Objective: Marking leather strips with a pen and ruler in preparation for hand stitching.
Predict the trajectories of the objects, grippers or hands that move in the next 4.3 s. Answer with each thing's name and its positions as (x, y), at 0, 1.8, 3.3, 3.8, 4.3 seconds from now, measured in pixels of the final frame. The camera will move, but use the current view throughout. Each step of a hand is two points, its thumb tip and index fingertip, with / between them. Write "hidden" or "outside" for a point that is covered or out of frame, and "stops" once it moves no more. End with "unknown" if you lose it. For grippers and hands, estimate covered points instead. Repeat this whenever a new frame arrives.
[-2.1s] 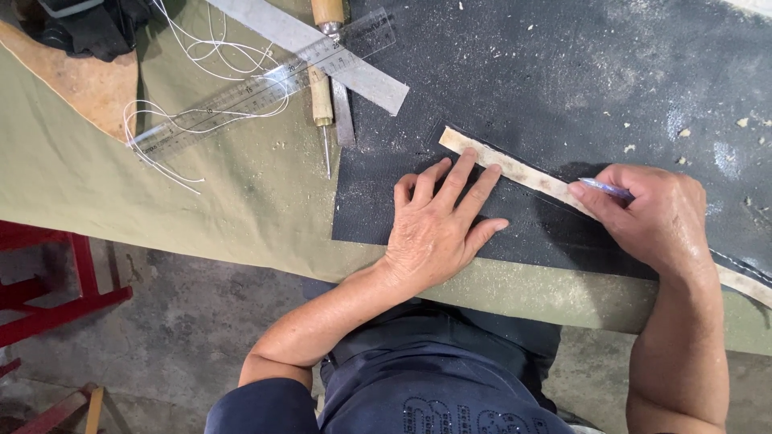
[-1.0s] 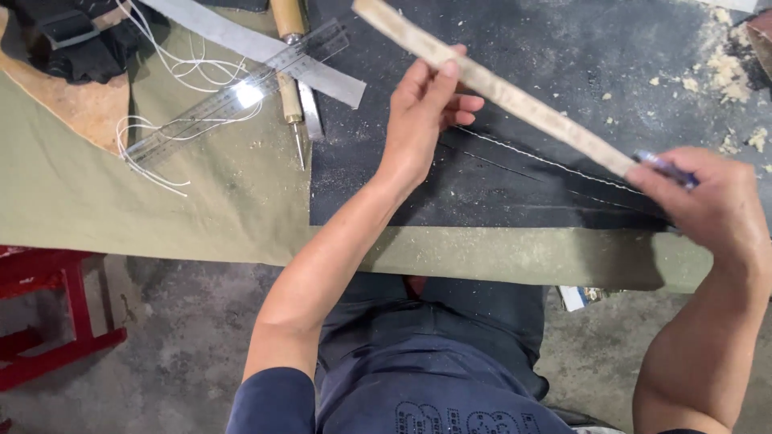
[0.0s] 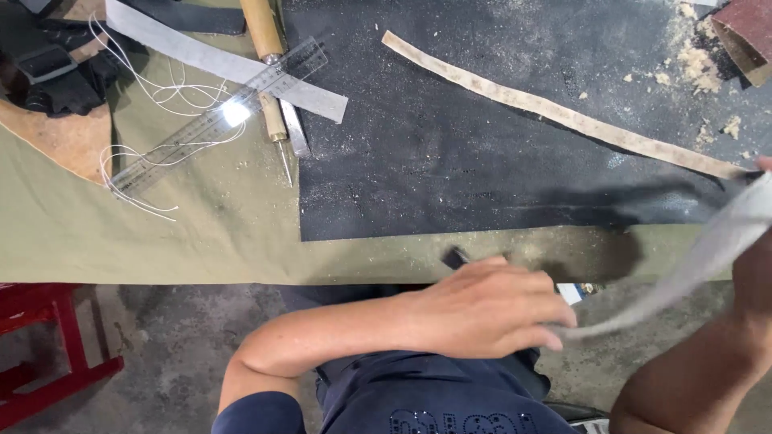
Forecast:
stitched grey and black leather strip: (663, 295) (471, 166) (469, 165) (475, 166) (485, 160)
purple ballpoint pen: hidden hidden hidden (683, 164) outside
left hand: (551, 319)/(566, 313) (256, 139)/(272, 131) (229, 115)/(240, 109) (199, 75)/(183, 44) (458, 92)/(473, 69)

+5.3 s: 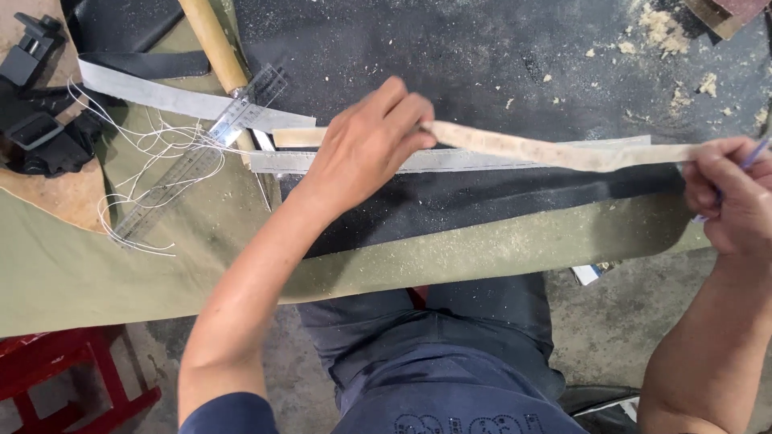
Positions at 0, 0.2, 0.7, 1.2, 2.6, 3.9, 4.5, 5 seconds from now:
narrow tan leather strip: (495, 143) (454, 161) (447, 152) (438, 144) (520, 147) (494, 145) (491, 149) (510, 149)
stitched grey and black leather strip: (456, 160) (456, 160) (456, 160) (427, 158) (511, 153) (491, 160) (498, 158) (512, 157)
purple ballpoint pen: (742, 166) (698, 156) (660, 135) hidden hidden hidden hidden hidden
left hand: (434, 134)/(420, 124) (390, 161)/(384, 155) (508, 159)/(500, 138) (577, 133)/(575, 148) (344, 154)/(336, 151) (318, 139)/(331, 119) (325, 154)/(329, 136) (325, 155)/(332, 137)
right hand: (701, 153)/(704, 162) (652, 159)/(655, 166) (622, 150)/(650, 141) (656, 133)/(664, 138) (724, 150)/(735, 161) unknown

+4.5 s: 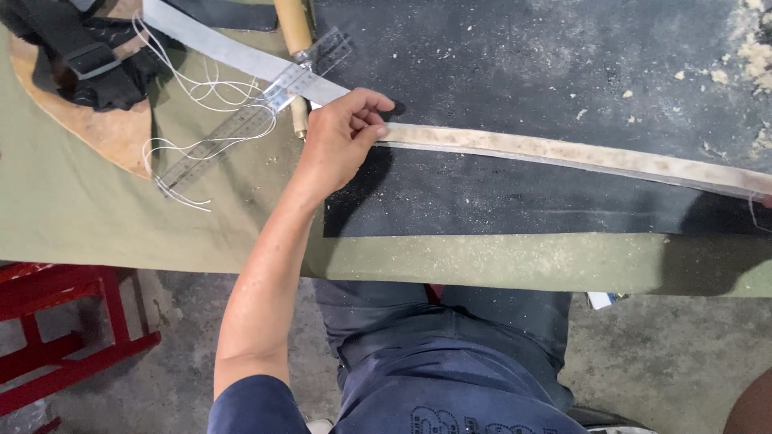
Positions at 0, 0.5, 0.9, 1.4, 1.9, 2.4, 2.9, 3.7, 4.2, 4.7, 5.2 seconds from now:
narrow tan leather strip: (573, 152) (570, 156) (562, 155) (530, 144) (503, 134) (500, 135) (501, 141) (501, 142) (503, 142) (512, 147) (514, 148)
stitched grey and black leather strip: (567, 163) (564, 165) (556, 165) (529, 156) (537, 157) stops
purple ballpoint pen: hidden hidden outside (550, 153) (474, 119) (476, 126) (472, 129) (470, 128) (476, 125) (483, 124) (478, 129)
left hand: (384, 129)/(393, 110) (383, 130)/(395, 113) (383, 128)/(394, 112) (381, 129)/(390, 110) (374, 128)/(376, 106) (392, 153)/(390, 128) (430, 183)/(398, 138) (431, 184)/(399, 139) (430, 184)/(404, 139) stops

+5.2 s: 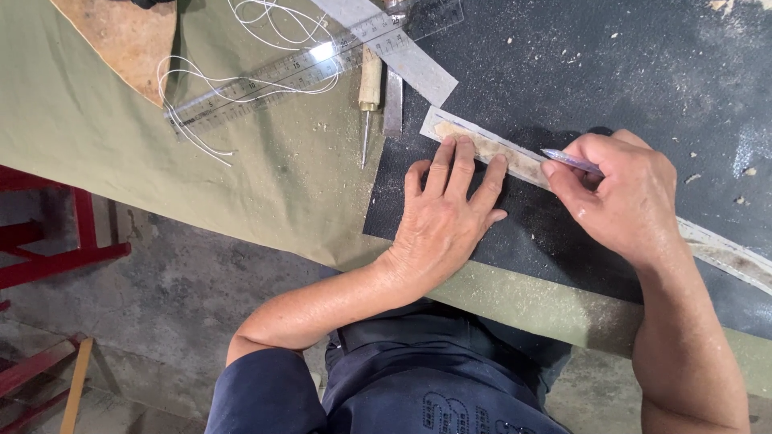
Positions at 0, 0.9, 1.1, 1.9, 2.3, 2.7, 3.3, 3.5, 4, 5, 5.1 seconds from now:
narrow tan leather strip: (619, 205) (619, 209) (621, 210) (631, 213) (638, 215) (644, 220) (640, 210) (641, 209) (653, 215) (678, 227) (679, 226)
purple ballpoint pen: (574, 162) (584, 159) (587, 159) (583, 156) (585, 155) (645, 186) (644, 189) (643, 188) (645, 188) (696, 218) (696, 216)
left hand: (502, 210)/(498, 156) (508, 214)/(498, 155) (506, 218)/(499, 156) (522, 229)/(514, 160) (547, 246)/(536, 173) (553, 245)/(545, 175) (554, 240)/(550, 170) (557, 243)/(554, 171) (584, 271)/(567, 175) (609, 277)/(600, 184) (609, 276)/(606, 185)
right hand: (551, 165)/(568, 172) (555, 178)/(579, 178) (561, 178)/(583, 177) (564, 175)/(590, 176) (568, 174)/(589, 172) (625, 203)/(643, 212) (629, 197)/(644, 211) (630, 196)/(648, 216) (630, 194)/(645, 206) (680, 220)/(701, 237) (677, 219)/(702, 238)

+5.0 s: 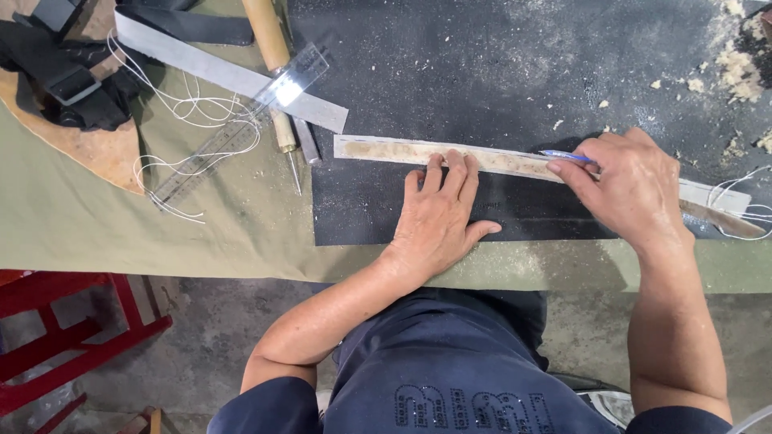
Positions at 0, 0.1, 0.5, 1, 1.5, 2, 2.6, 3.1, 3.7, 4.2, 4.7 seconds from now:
purple ballpoint pen: (569, 157) (569, 155) (568, 151) (618, 161) (621, 158) (621, 156) (664, 166) (696, 176) (699, 173) (744, 183) (758, 188)
left hand: (504, 225)/(467, 155) (504, 225)/(471, 155) (518, 230)/(509, 159) (522, 225)/(505, 162) (547, 233)/(532, 164) (552, 234)/(549, 163) (561, 233)/(551, 164) (561, 233)/(556, 163) (576, 243)/(586, 171) (601, 246)/(582, 179) (612, 249)/(631, 178)
right hand: (556, 163)/(580, 170) (555, 162)/(582, 171) (553, 160)/(589, 172) (604, 168)/(625, 176) (606, 167)/(638, 180) (605, 167)/(650, 183) (638, 176)/(667, 187) (666, 183)/(700, 200) (667, 178)/(697, 191) (703, 185)/(726, 195) (715, 186)/(732, 202)

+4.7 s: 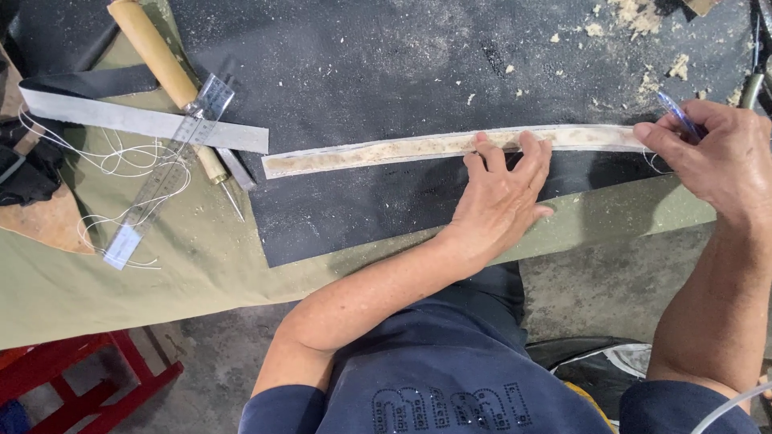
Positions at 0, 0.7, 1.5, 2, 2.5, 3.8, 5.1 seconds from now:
purple ballpoint pen: (680, 117) (689, 153) (692, 142) (733, 129) outside (697, 116) (700, 119)
left hand: (550, 209)/(544, 136) (566, 202)/(564, 123) (559, 203)/(562, 127) (551, 208)/(558, 138) (557, 208)/(563, 133) (568, 210)/(560, 131) (591, 212)/(587, 131)
right hand: (640, 124)/(661, 136) (650, 167)/(675, 157) (686, 150)/(705, 141) unknown

